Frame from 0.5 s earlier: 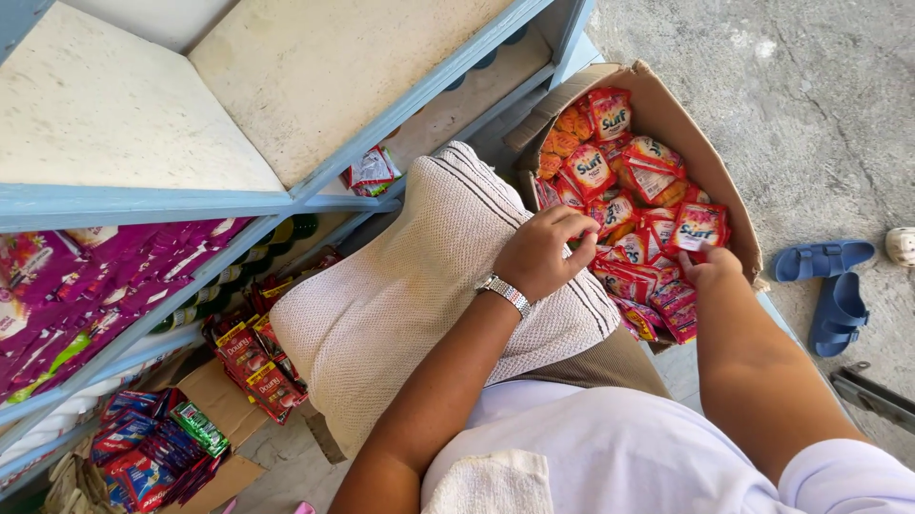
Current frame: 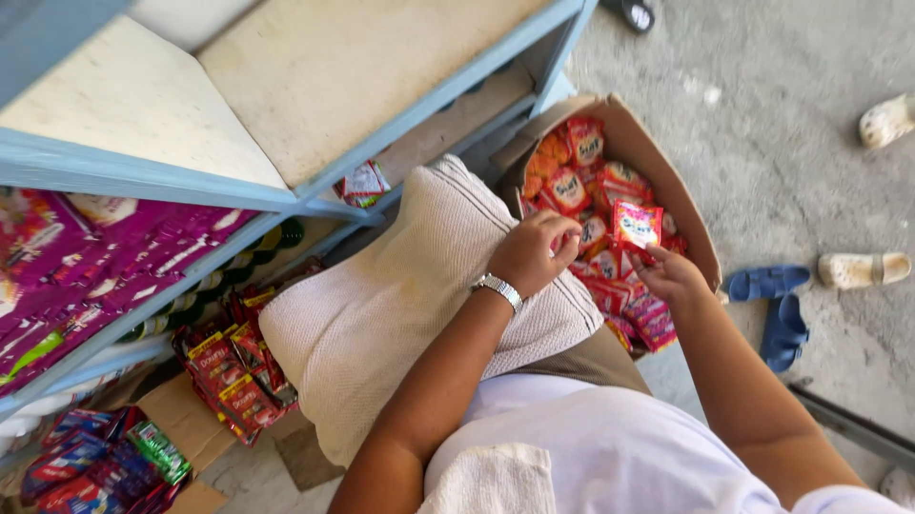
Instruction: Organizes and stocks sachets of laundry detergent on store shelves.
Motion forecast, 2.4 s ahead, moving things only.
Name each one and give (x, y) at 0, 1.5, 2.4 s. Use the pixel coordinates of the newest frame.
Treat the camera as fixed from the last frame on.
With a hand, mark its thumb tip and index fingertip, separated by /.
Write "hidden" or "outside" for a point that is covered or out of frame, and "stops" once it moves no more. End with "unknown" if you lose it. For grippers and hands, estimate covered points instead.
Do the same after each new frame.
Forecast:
red Surf detergent sachet strip: (636, 231) (551, 276) (447, 342)
left hand: (578, 240)/(577, 232) (563, 342)/(541, 278) (403, 324)/(400, 292)
right hand: (650, 244)/(645, 243) (574, 273)/(578, 221) (530, 382)/(509, 351)

